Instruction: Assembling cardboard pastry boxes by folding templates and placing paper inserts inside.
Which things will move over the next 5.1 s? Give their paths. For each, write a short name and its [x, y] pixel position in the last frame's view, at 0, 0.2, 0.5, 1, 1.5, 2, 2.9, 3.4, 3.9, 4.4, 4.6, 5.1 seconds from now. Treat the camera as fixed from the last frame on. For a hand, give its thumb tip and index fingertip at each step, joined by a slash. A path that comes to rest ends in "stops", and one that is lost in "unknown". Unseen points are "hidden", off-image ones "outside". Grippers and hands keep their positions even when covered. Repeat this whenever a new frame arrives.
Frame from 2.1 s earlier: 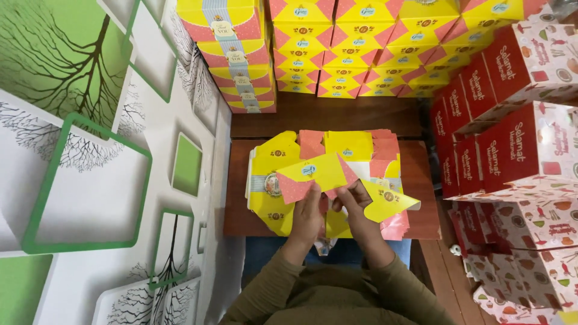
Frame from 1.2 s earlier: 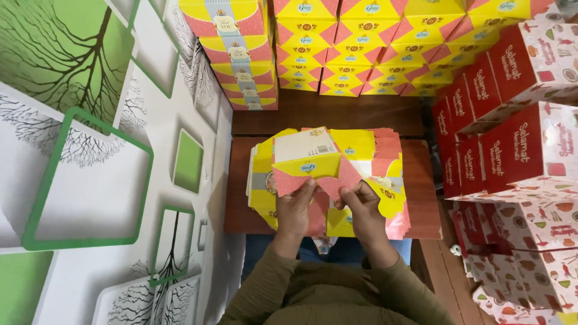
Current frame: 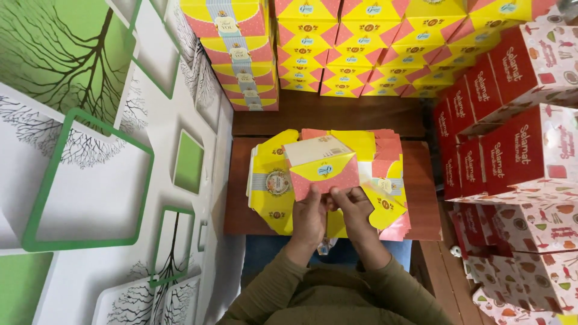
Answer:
yellow and pink pastry box: [327, 170] [328, 168] [332, 167] [362, 166] [319, 185] [326, 181] [329, 186] [329, 183] stops
left hand: [310, 184]/[322, 180] [315, 185]/[322, 183] [319, 191]/[328, 182] [276, 182]/[270, 166] [290, 190]/[273, 161] [307, 199]/[282, 162] [308, 189]/[291, 166] [296, 187]/[298, 170] stops
right hand: [334, 190]/[337, 198] [334, 185]/[338, 187] [334, 187]/[339, 177] [337, 199]/[339, 183] [357, 211]/[339, 200] [368, 191]/[367, 171] [364, 191]/[367, 168] [363, 187]/[363, 168] [359, 189]/[359, 172] stops

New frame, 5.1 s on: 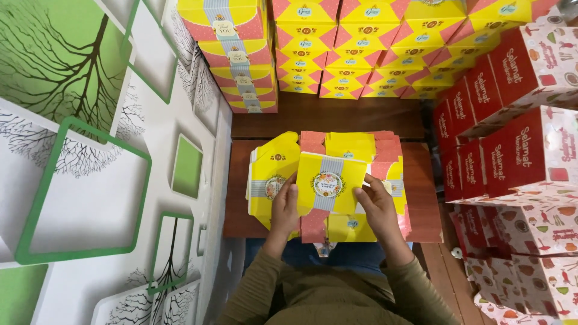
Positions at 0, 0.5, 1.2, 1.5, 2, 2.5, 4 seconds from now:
yellow and pink pastry box: [330, 183] [330, 183] [311, 188] [309, 191] stops
left hand: [294, 186]/[298, 172] [296, 183]/[297, 172] [264, 209]/[259, 156] [311, 198]/[321, 176] [317, 179]/[323, 176] [315, 182]/[323, 175] [313, 183]/[323, 176]
right hand: [356, 192]/[358, 175] [356, 191]/[358, 175] [346, 208]/[344, 183] [337, 215]/[334, 193] [335, 219]/[330, 201] [336, 218]/[334, 201] [334, 215]/[327, 197]

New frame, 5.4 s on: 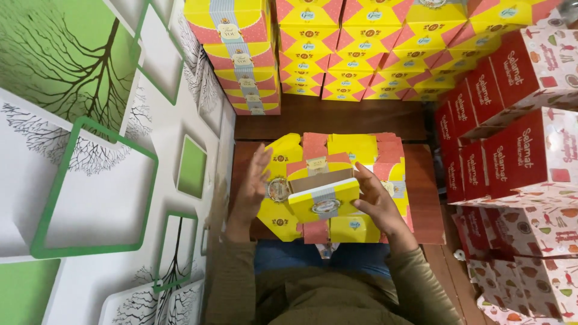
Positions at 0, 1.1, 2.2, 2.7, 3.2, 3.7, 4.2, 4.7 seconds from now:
yellow and pink pastry box: [322, 188] [329, 173] [327, 175] [330, 181] [336, 180] [399, 147] stops
left hand: [259, 193]/[263, 145] [304, 177]/[290, 150] [297, 180]/[297, 151] [296, 173]/[301, 147] [291, 159]/[302, 139] [303, 107]/[286, 92] [299, 98]/[281, 85] [301, 99]/[287, 90]
right hand: [352, 205]/[358, 166] [365, 181]/[361, 156] [362, 177]/[363, 153] [357, 192]/[362, 165] [360, 185]/[366, 163] [429, 161]/[414, 156] [427, 160]/[412, 157] [432, 158]/[415, 155]

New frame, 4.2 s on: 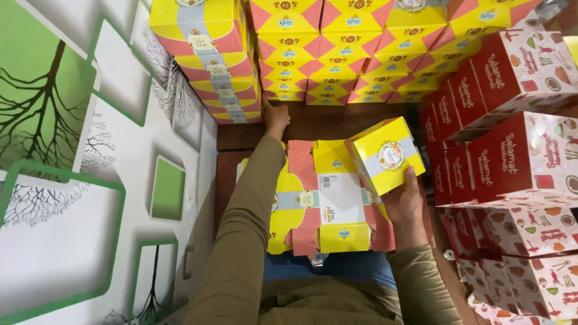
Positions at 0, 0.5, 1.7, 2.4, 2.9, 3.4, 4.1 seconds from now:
yellow and pink pastry box: [386, 156] [389, 155] [407, 120] [453, 50] [453, 30] [454, 12] [428, 15]
left hand: [283, 106]/[264, 92] [285, 106]/[270, 97] [324, 160]/[319, 144] [320, 164]/[314, 146] stops
right hand: [414, 170]/[399, 166] [419, 168]/[401, 164] [431, 131]/[412, 138] [486, 79]/[455, 56] unknown

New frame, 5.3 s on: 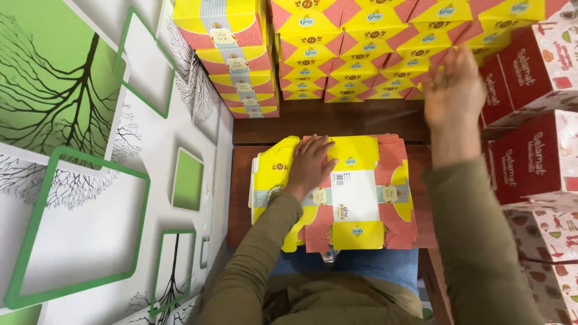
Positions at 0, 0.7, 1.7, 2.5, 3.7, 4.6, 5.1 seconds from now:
flat yellow and pink box template: [331, 194] [331, 194] [332, 200] [354, 182] [330, 193] [332, 191] [334, 187]
left hand: [334, 160]/[332, 143] [264, 198]/[247, 187] [262, 193]/[252, 187] [241, 191]/[234, 188] [265, 233]/[276, 217] [285, 220]/[289, 211] [314, 243]/[303, 197]
right hand: [465, 54]/[458, 55] [403, 193]/[416, 180] [401, 200]/[412, 195] [442, 192]/[454, 184] [394, 242]/[393, 216] [386, 218]/[390, 214] [359, 239]/[370, 200]

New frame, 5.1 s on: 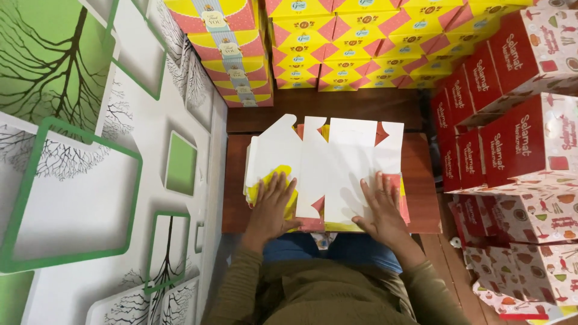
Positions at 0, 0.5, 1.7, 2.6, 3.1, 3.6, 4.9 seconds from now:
left hand: [307, 224]/[296, 180] [313, 193]/[295, 160] [333, 181]/[312, 148] [342, 176]/[320, 141] [342, 176]/[324, 143] [329, 178]/[329, 148] [341, 176]/[330, 148]
right hand: [351, 219]/[361, 181] [341, 226]/[346, 181] [329, 155]/[340, 132] [358, 140]/[382, 125] [343, 164]/[349, 147] [326, 177]/[332, 154] [375, 173]/[399, 142]

